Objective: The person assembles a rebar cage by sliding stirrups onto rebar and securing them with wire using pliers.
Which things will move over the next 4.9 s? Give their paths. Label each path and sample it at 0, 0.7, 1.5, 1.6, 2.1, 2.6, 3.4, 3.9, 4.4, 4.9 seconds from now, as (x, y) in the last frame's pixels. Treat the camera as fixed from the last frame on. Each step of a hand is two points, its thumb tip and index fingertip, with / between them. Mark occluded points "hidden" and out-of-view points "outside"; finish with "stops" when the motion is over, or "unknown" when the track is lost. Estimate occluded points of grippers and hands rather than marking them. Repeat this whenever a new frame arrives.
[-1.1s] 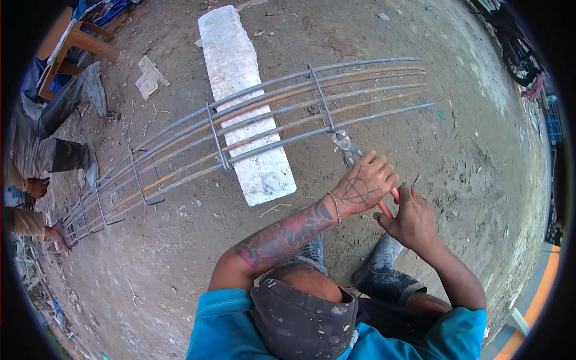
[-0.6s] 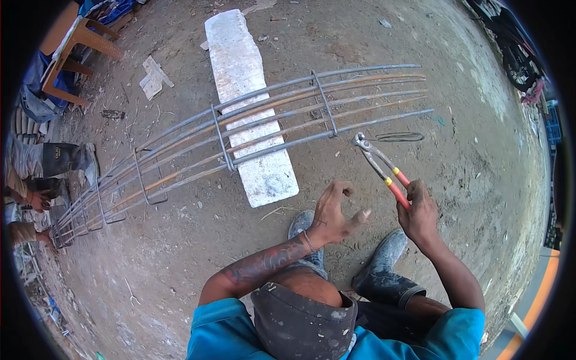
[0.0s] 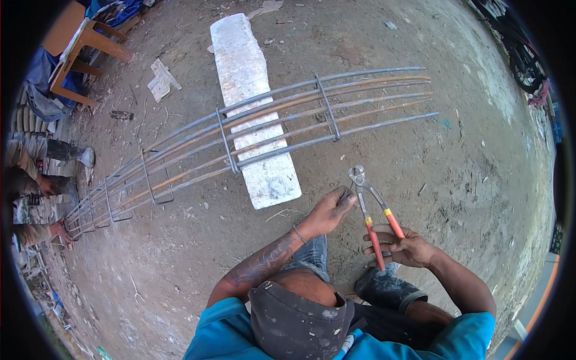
folded tie wire: (346, 195) (337, 199) (345, 201) (342, 200) (346, 180) (270, 222) (268, 234) hidden hidden hidden
left hand: (355, 198)/(351, 205) (350, 199)/(353, 200) (345, 179)/(352, 198) (341, 176)/(348, 194) (360, 199)/(356, 163) (270, 200)/(278, 221) (269, 238)/(268, 258) (247, 174)/(234, 123) stops
right hand: (390, 248)/(371, 228) (382, 184)/(382, 173) (367, 175)/(364, 180) (367, 173)/(365, 178) (396, 128)/(387, 127) (306, 106)/(303, 109) (281, 162)/(276, 165) (289, 153)/(303, 150) (255, 171)/(302, 126) (285, 162)/(322, 138)

